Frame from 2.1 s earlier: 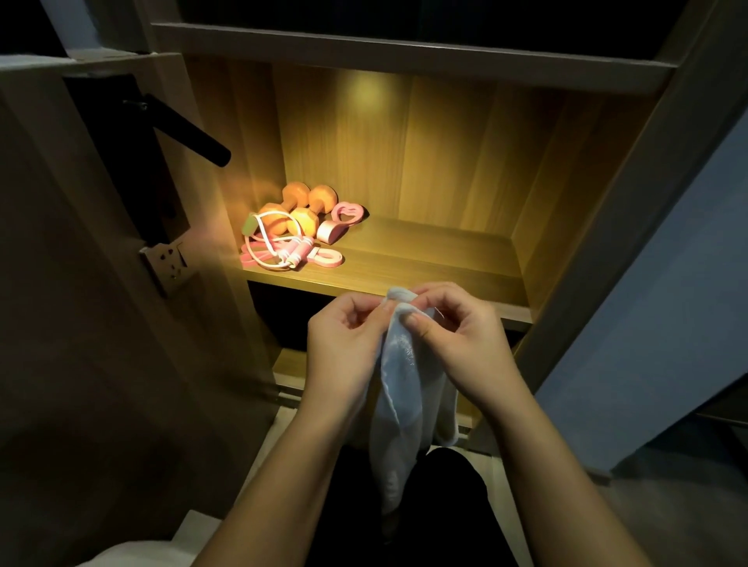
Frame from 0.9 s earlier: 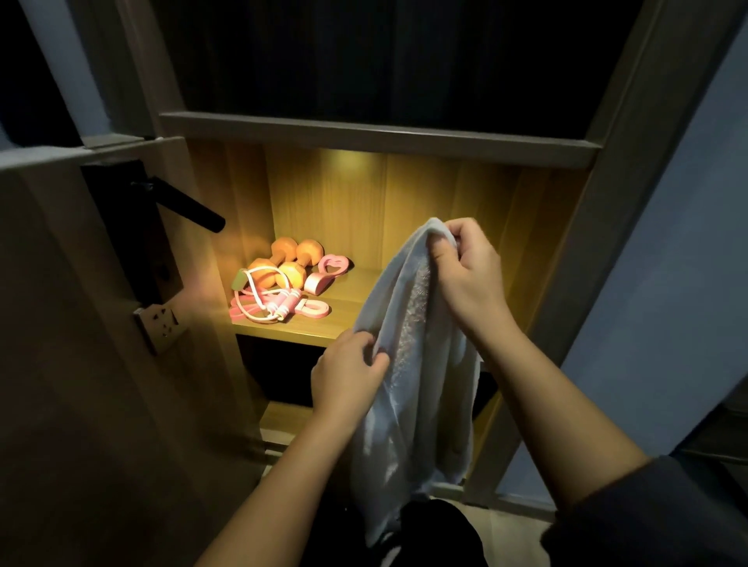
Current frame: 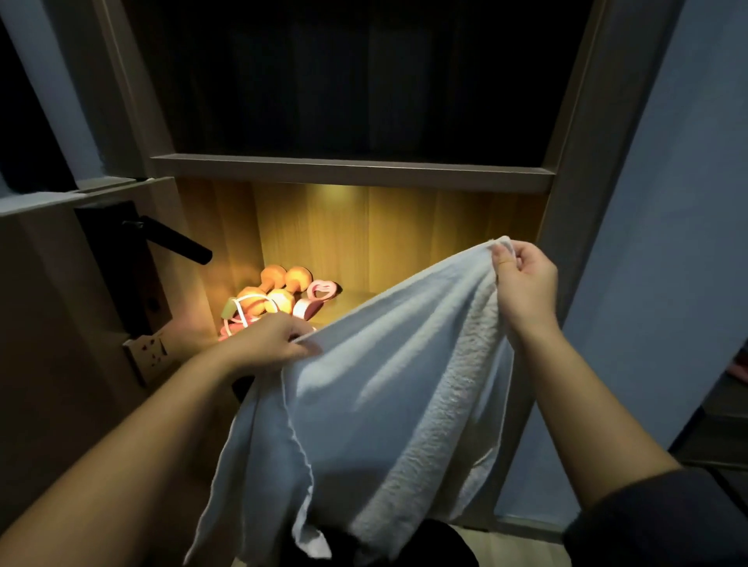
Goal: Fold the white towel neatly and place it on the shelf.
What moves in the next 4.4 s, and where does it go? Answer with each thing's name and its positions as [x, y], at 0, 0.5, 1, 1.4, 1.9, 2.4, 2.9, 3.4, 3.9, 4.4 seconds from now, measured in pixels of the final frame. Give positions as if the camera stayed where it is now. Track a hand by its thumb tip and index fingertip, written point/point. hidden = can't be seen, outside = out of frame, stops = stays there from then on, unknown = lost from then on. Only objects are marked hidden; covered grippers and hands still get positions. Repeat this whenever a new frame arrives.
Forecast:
white towel: [374, 409] [405, 416] [357, 445] [372, 446] [357, 435] [359, 547] [370, 503] outside outside outside
left hand: [321, 349]/[319, 358] [316, 423]/[310, 427] [350, 349]/[334, 362] [333, 402]/[329, 394] [350, 369]/[347, 375] [358, 495]/[358, 490] [334, 485]/[339, 482] outside outside outside
right hand: [498, 240]/[490, 245] [493, 225]/[479, 235] [353, 380]/[363, 354] [391, 344]/[400, 365] [375, 372]/[373, 308] [376, 487]/[349, 428] [408, 449]/[410, 452] [397, 498]/[398, 456] [348, 533]/[329, 512] [341, 547]/[348, 545]

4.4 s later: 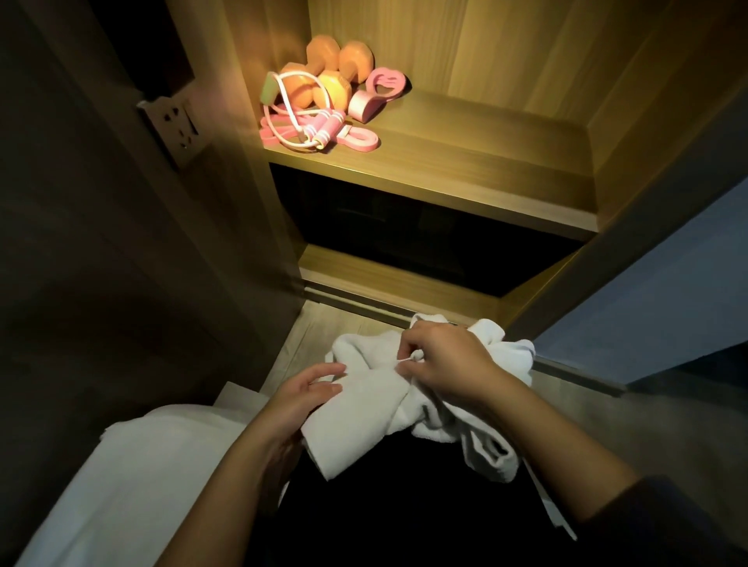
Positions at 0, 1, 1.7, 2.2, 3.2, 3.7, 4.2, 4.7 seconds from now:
white towel: [403, 397] [412, 393] [416, 394] [417, 398] [433, 392] [439, 281] [442, 218] [460, 221]
left hand: [340, 384]/[348, 372] [366, 353]/[364, 342] [367, 356]/[373, 340] [371, 359]/[377, 343] [362, 356]/[360, 353] [332, 165]/[338, 177] [180, 59]/[185, 61] outside/[149, 11]
right hand: [396, 365]/[404, 366] [386, 350]/[380, 330] [373, 358]/[376, 359] [377, 358]/[382, 361] [465, 368]/[471, 365] [592, 204]/[599, 212] outside outside

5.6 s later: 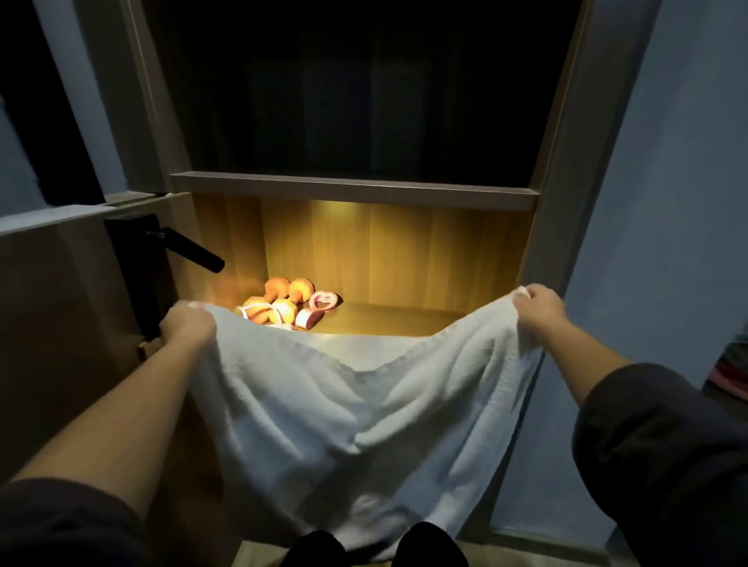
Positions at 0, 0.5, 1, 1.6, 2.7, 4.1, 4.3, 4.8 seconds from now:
white towel: [368, 427] [347, 424] [367, 414] [361, 418] [354, 419] [350, 428] [350, 428] [362, 431]
left hand: [195, 311]/[193, 315] [350, 288]/[341, 273] [366, 270]/[369, 283] [272, 267]/[277, 277] [285, 265]/[290, 280] [252, 279]/[243, 292] [247, 280]/[236, 292] [261, 284]/[250, 297]
right hand: [520, 292]/[516, 297] [411, 263]/[405, 263] [412, 355]/[405, 345] [516, 452]/[516, 450] [543, 472]/[539, 470] [508, 523]/[525, 507] [537, 499]/[532, 489] [563, 525]/[567, 508]

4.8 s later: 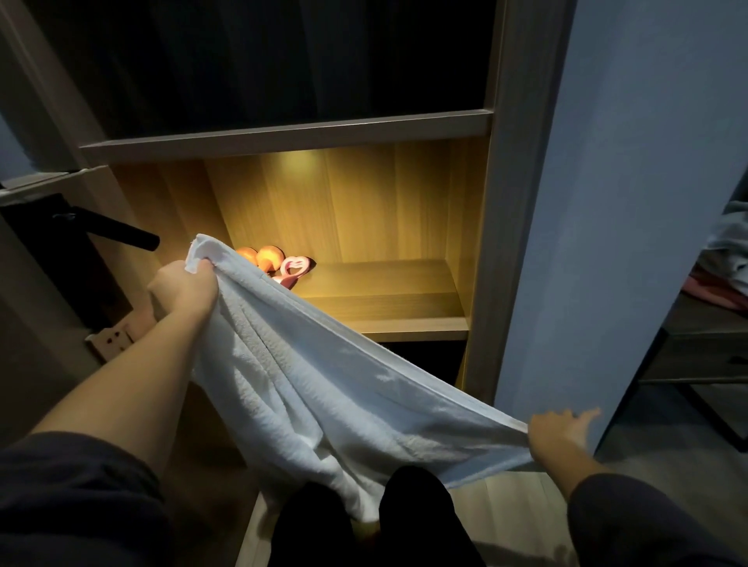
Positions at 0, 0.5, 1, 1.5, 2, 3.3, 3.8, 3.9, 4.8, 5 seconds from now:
white towel: [333, 392] [307, 382] [316, 388] [341, 385] [338, 392] [355, 396] [369, 382] [369, 387] [356, 373] [356, 367]
left hand: [198, 257]/[191, 273] [314, 245]/[303, 268] [327, 266]/[318, 282] [330, 261]/[320, 288] [341, 274]/[327, 299] [357, 286]/[351, 311] [213, 325]/[201, 306] [206, 325]/[201, 305] [128, 299]/[135, 295] [113, 286]/[117, 285]
right hand: [541, 448]/[546, 432] [426, 353]/[424, 337] [341, 277]/[337, 276] [355, 265]/[364, 258] [362, 279]/[363, 275] [382, 295]/[379, 302] [567, 268]/[574, 271] [576, 270]/[583, 273] [587, 226]/[591, 228] [587, 221]/[591, 222]

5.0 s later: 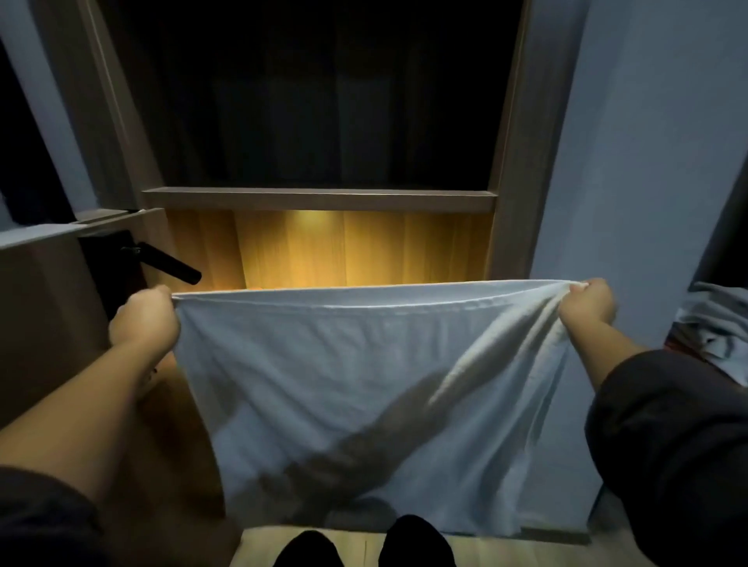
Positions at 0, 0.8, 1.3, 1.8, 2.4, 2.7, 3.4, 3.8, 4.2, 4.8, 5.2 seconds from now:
white towel: [374, 403] [370, 424] [367, 439] [359, 444] [346, 452] [346, 464] [356, 424] [362, 356] [352, 304] [368, 419] outside

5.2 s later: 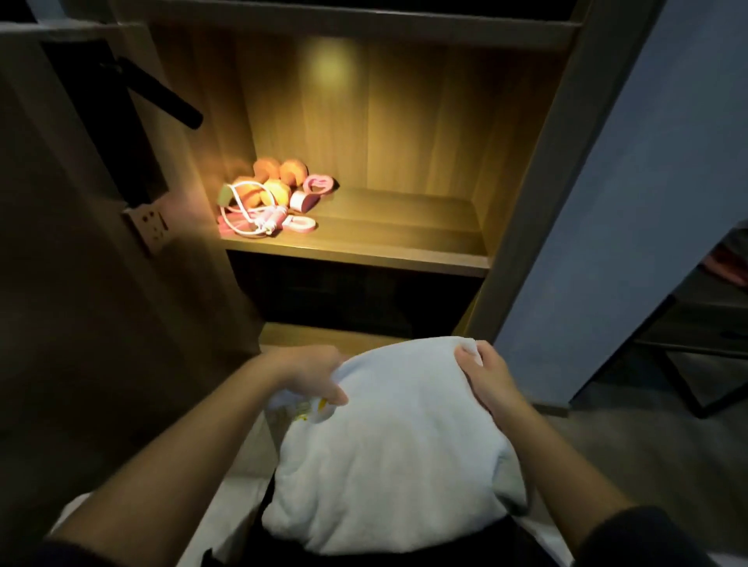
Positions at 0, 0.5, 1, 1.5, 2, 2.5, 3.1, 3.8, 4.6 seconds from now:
white towel: [397, 444] [384, 448] [383, 444] [387, 442] [387, 445] [388, 444] [381, 428] [389, 397] [400, 316]
left hand: [346, 399]/[346, 385] [323, 409]/[321, 383] [327, 407]/[318, 371] [339, 403]/[326, 396] [316, 423]/[327, 416] [361, 422]/[341, 414] [311, 377]/[308, 381] [303, 325]/[303, 340] [282, 315]/[310, 285]
right hand: [457, 346]/[453, 348] [441, 367]/[443, 366] [441, 363]/[446, 362] [442, 367]/[446, 366] [438, 367]/[443, 364] [442, 365]/[446, 362] [441, 345]/[440, 343] [455, 333]/[449, 331] [497, 243]/[488, 242]

